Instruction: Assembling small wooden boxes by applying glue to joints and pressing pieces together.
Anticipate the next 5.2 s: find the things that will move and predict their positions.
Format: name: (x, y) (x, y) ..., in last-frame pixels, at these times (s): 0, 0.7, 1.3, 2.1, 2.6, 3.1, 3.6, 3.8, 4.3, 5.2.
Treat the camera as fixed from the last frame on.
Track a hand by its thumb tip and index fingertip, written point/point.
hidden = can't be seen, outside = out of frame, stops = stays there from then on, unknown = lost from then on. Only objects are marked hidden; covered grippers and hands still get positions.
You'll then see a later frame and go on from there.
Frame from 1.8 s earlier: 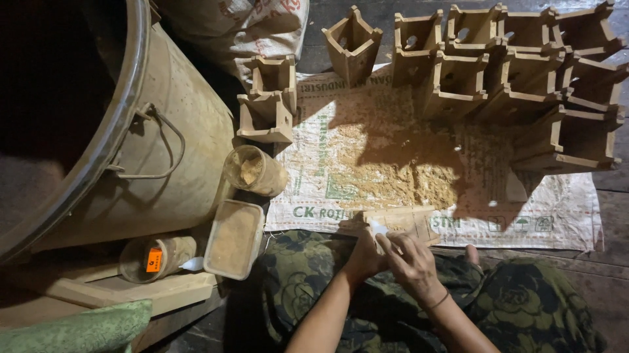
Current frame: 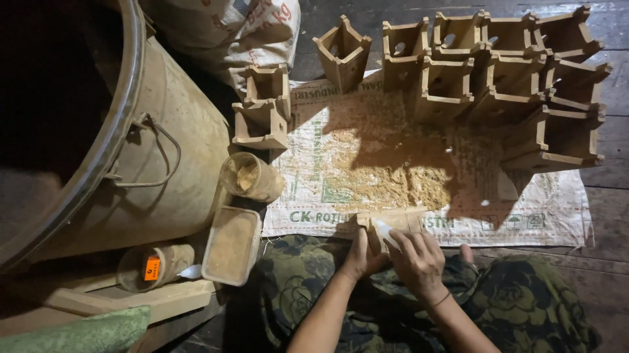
small white glue bottle: (386, 232) (390, 232) (390, 232) (406, 230) (413, 230) (433, 226) (421, 227) (423, 227) (433, 228) (395, 231)
left hand: (376, 238)/(390, 239) (392, 253)/(379, 244) (391, 254)/(372, 236) (381, 250)/(374, 238) (389, 250)/(389, 230) (388, 250)/(372, 232) (389, 248)/(373, 220) (388, 249)/(370, 222) (386, 248)/(373, 226) (395, 252)/(381, 232)
right hand: (388, 239)/(392, 233) (392, 237)/(397, 237) (392, 238)/(399, 237) (403, 233)/(411, 234) (412, 231)/(417, 234) (431, 231)/(438, 223) (423, 233)/(426, 225) (423, 231)/(428, 225) (431, 230)/(435, 225) (398, 239)/(404, 229)

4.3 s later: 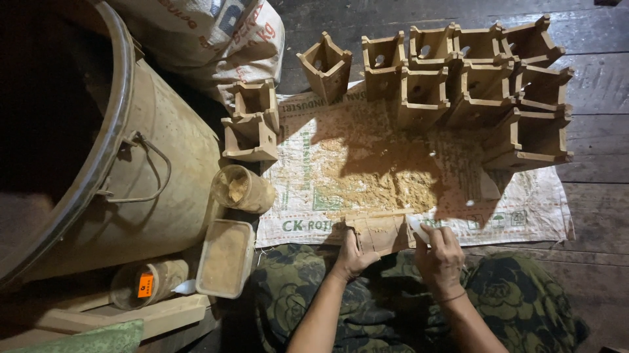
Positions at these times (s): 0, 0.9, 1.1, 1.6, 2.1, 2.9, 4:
tapered wooden box: (379, 233) (383, 232) (385, 230) (384, 231) (384, 231) (382, 234) (347, 211)
small white glue bottle: (420, 229) (384, 235) (367, 239) (365, 240) (377, 237) (470, 207) (484, 207)
left hand: (378, 253)/(364, 232) (386, 256)/(372, 237) (383, 249)/(374, 249) (383, 247)/(382, 246) (379, 248)/(373, 242) (378, 261)/(364, 244) (347, 232)/(330, 212)
right hand: (418, 232)/(422, 227) (387, 242)/(392, 231) (369, 249)/(373, 238) (371, 246)/(371, 239) (383, 245)/(383, 238) (470, 214)/(476, 212) (481, 213)/(487, 211)

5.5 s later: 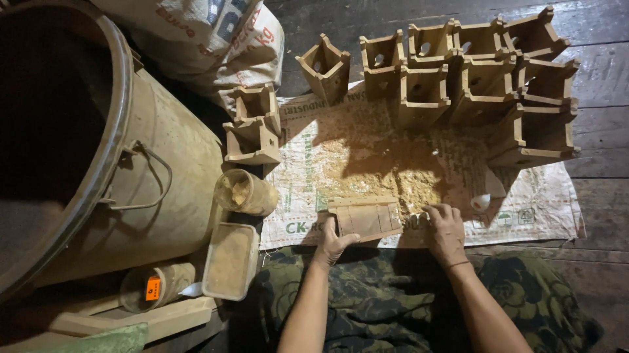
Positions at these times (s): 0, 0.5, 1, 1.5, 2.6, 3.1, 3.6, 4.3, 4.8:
right hand: (423, 218)/(423, 209) (427, 220)/(429, 202) (420, 219)/(425, 217) (420, 216)/(421, 215) (403, 231)/(403, 231) (408, 229)/(408, 230) (394, 228)/(398, 223) (395, 230)/(400, 221) (409, 219)/(411, 213)

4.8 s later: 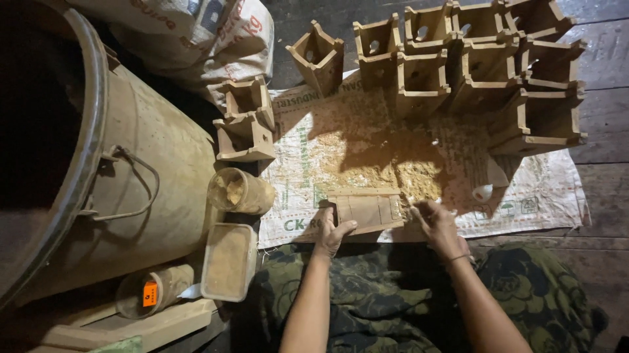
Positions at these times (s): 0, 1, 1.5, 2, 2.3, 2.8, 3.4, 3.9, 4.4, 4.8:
left hand: (351, 226)/(339, 211) (356, 235)/(327, 207) stops
right hand: (409, 212)/(411, 206) (422, 205)/(424, 204) (444, 188)/(439, 182) (399, 214)/(402, 215) (385, 231)/(389, 214) (376, 231)/(381, 214) (375, 234)/(380, 217) (388, 225)/(389, 219) (436, 198)/(430, 190) (419, 199)/(424, 199)

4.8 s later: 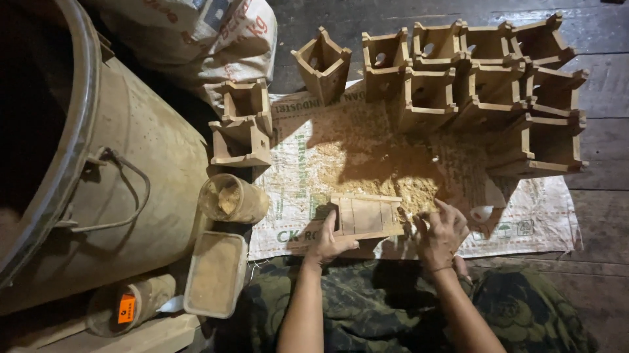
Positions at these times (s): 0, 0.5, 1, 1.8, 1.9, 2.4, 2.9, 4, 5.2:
tapered wooden box: (367, 216) (364, 211) (365, 211) (362, 207) (360, 204) (366, 211) stops
left hand: (356, 249)/(337, 213) (355, 239)/(328, 208) (359, 238)/(331, 208) (356, 234)/(327, 207) (355, 233)/(326, 206) (353, 243)/(337, 211) (354, 244)/(339, 211) (353, 237)/(334, 207) (356, 238)/(336, 206)
right hand: (419, 217)/(424, 218) (422, 225)/(424, 217) (387, 220)/(389, 219) (371, 237)/(373, 229) (372, 236)/(375, 224) (408, 210)/(408, 207) (428, 205)/(433, 200) (356, 239)/(356, 223) (418, 214)/(422, 206)

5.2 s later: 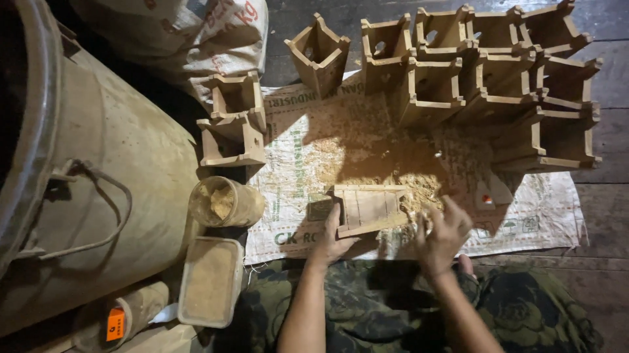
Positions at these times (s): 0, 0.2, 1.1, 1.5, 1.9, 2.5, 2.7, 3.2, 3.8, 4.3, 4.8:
right hand: (421, 213)/(425, 206) (435, 204)/(439, 189) (349, 244)/(352, 225) (343, 244)/(344, 225) (352, 246)/(353, 225) (432, 209)/(436, 196) (432, 200)/(431, 187) (404, 209)/(407, 214) (340, 248)/(338, 229) (353, 248)/(354, 234) (349, 249)/(349, 231)

